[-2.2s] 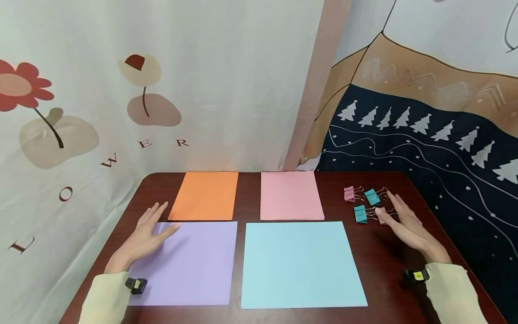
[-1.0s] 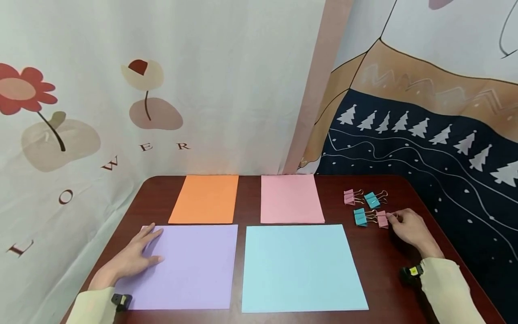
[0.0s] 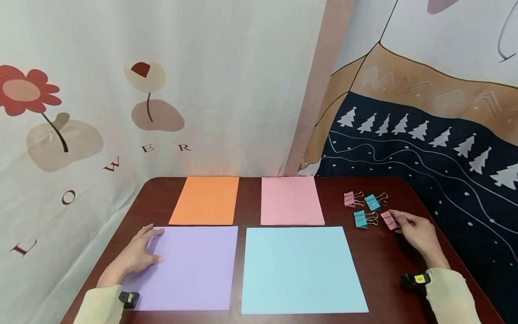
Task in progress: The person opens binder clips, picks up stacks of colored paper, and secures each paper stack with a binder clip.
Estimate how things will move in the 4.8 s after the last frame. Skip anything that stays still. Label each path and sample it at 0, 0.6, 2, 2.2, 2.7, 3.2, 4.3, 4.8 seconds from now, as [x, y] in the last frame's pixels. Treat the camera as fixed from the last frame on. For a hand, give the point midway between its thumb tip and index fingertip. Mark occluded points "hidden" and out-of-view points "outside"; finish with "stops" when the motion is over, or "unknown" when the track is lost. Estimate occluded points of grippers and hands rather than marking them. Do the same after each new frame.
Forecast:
purple paper stack: [186, 267] [186, 267] [185, 267] [185, 266] [186, 267] [179, 264] [185, 240] [191, 230]
pink binder clip: [389, 220] [391, 216] [380, 212] [376, 212] [370, 210] [365, 207] [359, 204] [353, 202]
left hand: [154, 246] [143, 246] [133, 253] [134, 251] [135, 244] [134, 239] [142, 221] [150, 209]
right hand: [390, 212] [390, 216] [376, 212] [374, 215] [371, 213] [367, 211] [360, 207] [356, 207]

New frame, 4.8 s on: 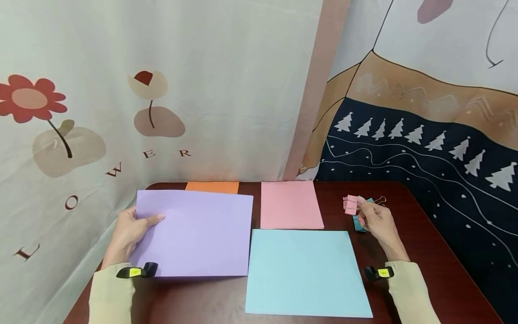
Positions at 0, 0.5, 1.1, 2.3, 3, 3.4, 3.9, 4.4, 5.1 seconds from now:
purple paper stack: [192, 234] [203, 224] [223, 218] [242, 218] [247, 220] [249, 220] [251, 221] [254, 221] [244, 223]
pink binder clip: [351, 205] [347, 203] [339, 199] [324, 205] [316, 207] [312, 209] [308, 213] [309, 214] [298, 218]
left hand: [151, 214] [163, 206] [181, 201] [201, 199] [204, 201] [207, 200] [209, 201] [212, 202] [201, 202]
right hand: [354, 210] [348, 206] [341, 203] [326, 208] [318, 211] [313, 213] [309, 216] [307, 216] [298, 218]

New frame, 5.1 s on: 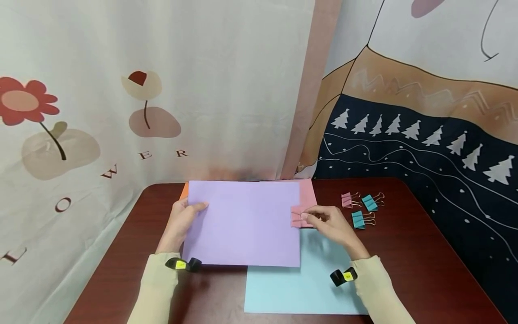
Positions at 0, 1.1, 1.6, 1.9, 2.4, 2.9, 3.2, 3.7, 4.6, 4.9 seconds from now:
purple paper stack: [242, 222] [210, 241] [195, 251] [183, 259] [172, 273] [174, 276] [176, 275] [179, 276] [185, 276] [185, 276]
pink binder clip: [296, 216] [264, 231] [249, 239] [239, 246] [227, 261] stops
left hand: [198, 202] [166, 218] [148, 227] [139, 234] [129, 249] [126, 253] [127, 255] [129, 246] [162, 213] [173, 207]
right hand: [296, 216] [266, 231] [251, 240] [239, 246] [227, 261] [225, 267] [226, 266] [224, 259] [250, 234] [266, 228]

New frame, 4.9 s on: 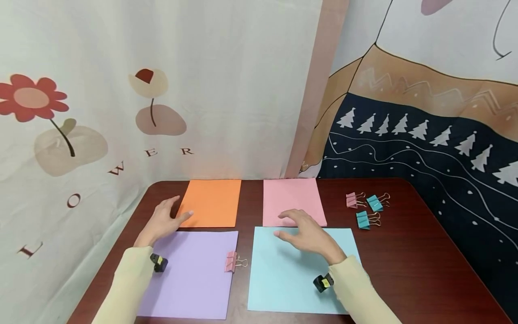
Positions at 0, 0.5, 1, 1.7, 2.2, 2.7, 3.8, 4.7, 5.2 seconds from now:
teal binder clip: [363, 220] [363, 220] [363, 220] [363, 220] [363, 220] [362, 221] [359, 220] [362, 216] [361, 208]
left hand: [178, 204] [187, 198] [193, 197] [193, 201] [193, 201] [193, 201] [194, 202] [193, 200] [184, 205]
right hand: [270, 226] [299, 213] [325, 205] [360, 204] [372, 210] [370, 221] [363, 213] [360, 218] [359, 212]

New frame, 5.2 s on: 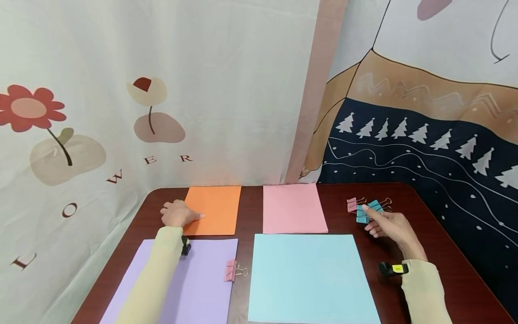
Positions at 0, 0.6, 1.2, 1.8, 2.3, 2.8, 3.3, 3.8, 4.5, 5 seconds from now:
orange paper stack: [210, 211] [210, 211] [210, 209] [211, 207] [210, 206] [211, 202] [216, 200] [228, 198] [245, 198] [254, 200]
teal binder clip: [363, 214] [363, 211] [360, 210] [358, 209] [353, 208] [349, 207] [343, 207] [339, 205] [330, 204] [324, 206]
left hand: [183, 212] [184, 215] [183, 214] [180, 210] [186, 206] [187, 203] [193, 202] [205, 201] [221, 202] [231, 204]
right hand: [361, 217] [371, 213] [371, 213] [369, 213] [364, 212] [361, 211] [353, 211] [349, 211] [340, 209] [335, 211]

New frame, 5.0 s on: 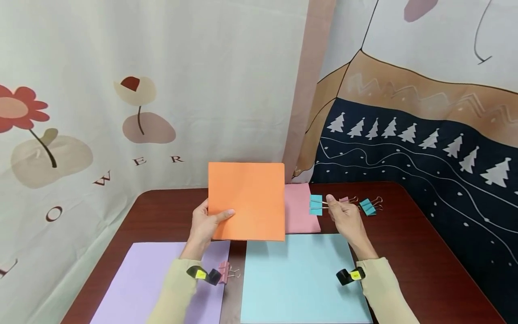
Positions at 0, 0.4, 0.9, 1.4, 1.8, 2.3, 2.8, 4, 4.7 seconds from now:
orange paper stack: [247, 201] [255, 205] [265, 209] [270, 212] [272, 213] [271, 212] [258, 214] [226, 213] [207, 213]
teal binder clip: [316, 205] [313, 206] [310, 206] [307, 208] [305, 210] [302, 211] [290, 216] [256, 209] [237, 208]
left hand: [223, 205] [231, 208] [240, 211] [244, 214] [247, 215] [243, 212] [227, 212] [195, 212] [177, 213]
right hand: [327, 210] [324, 211] [321, 212] [317, 213] [313, 215] [306, 215] [293, 218] [257, 207] [238, 206]

